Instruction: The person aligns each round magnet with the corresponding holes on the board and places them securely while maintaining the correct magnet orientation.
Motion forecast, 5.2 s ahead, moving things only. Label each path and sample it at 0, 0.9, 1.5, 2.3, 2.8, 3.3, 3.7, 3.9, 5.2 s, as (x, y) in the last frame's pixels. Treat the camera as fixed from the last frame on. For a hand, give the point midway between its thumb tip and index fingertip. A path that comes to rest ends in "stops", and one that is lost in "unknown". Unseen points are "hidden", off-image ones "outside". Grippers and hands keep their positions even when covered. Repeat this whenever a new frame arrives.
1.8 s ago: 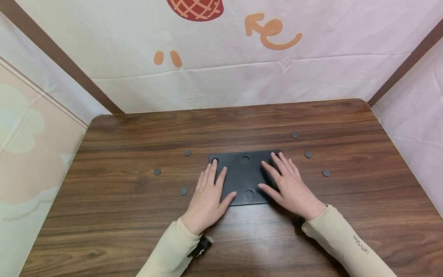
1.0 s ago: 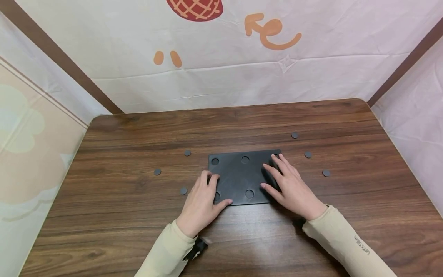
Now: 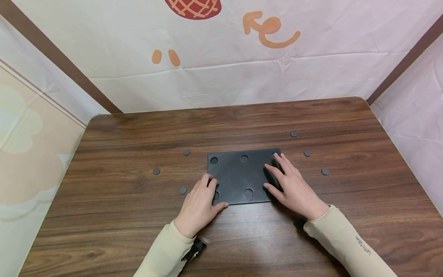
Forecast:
right hand: (257, 176) (264, 174) (270, 174) (279, 175) (284, 176) (291, 175) (295, 175) (298, 174) (311, 173)

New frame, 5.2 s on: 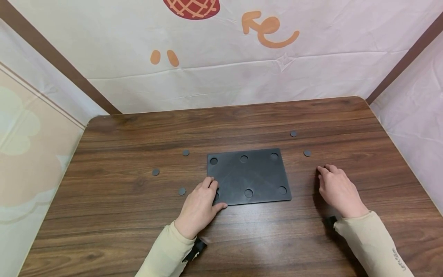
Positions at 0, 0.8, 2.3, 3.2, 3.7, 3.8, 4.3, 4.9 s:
small round gray magnet: hidden (323, 174) (320, 175) (316, 174) (310, 176) (309, 176) (303, 178) (295, 179)
right hand: (310, 172) (312, 173) (308, 174) (305, 176) (299, 177) (299, 177) (294, 180) (286, 182)

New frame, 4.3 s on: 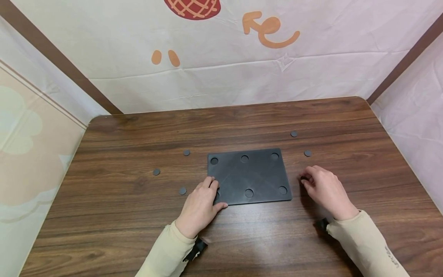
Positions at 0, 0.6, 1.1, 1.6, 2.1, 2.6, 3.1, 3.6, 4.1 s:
small round gray magnet: (303, 178) (296, 179) (288, 179) (279, 182) (273, 185) (266, 187) (259, 189) (254, 190) (251, 192)
right hand: (294, 180) (286, 182) (278, 180) (269, 183) (264, 185) (257, 187) (251, 189) (246, 191) (242, 193)

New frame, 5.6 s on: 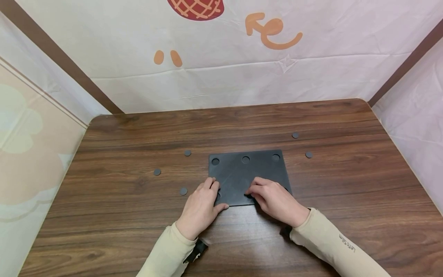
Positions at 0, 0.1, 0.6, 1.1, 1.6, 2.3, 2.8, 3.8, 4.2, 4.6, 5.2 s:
right hand: (239, 194) (240, 194) (240, 194) (240, 196) (240, 202) (240, 203) (241, 200) (250, 194) (254, 192) (259, 189) (264, 184)

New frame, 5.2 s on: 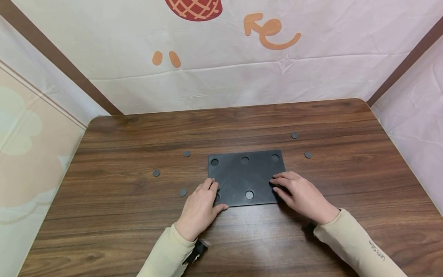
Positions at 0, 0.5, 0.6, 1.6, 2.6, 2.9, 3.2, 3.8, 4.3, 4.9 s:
right hand: (263, 185) (267, 180) (268, 179) (276, 173) (284, 165) (287, 163) (289, 162) (293, 162) (294, 159) (297, 157)

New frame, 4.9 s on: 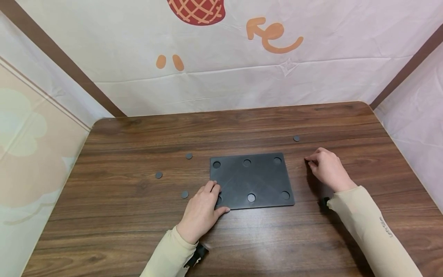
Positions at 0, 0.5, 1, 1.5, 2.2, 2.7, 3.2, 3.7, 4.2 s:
small round gray magnet: (309, 160) (309, 161) (309, 161) (308, 161) (305, 163) (305, 163) (304, 163) (300, 167) (295, 171)
right hand: (299, 160) (299, 161) (299, 162) (299, 162) (297, 164) (298, 164) (296, 165) (292, 168) (287, 171)

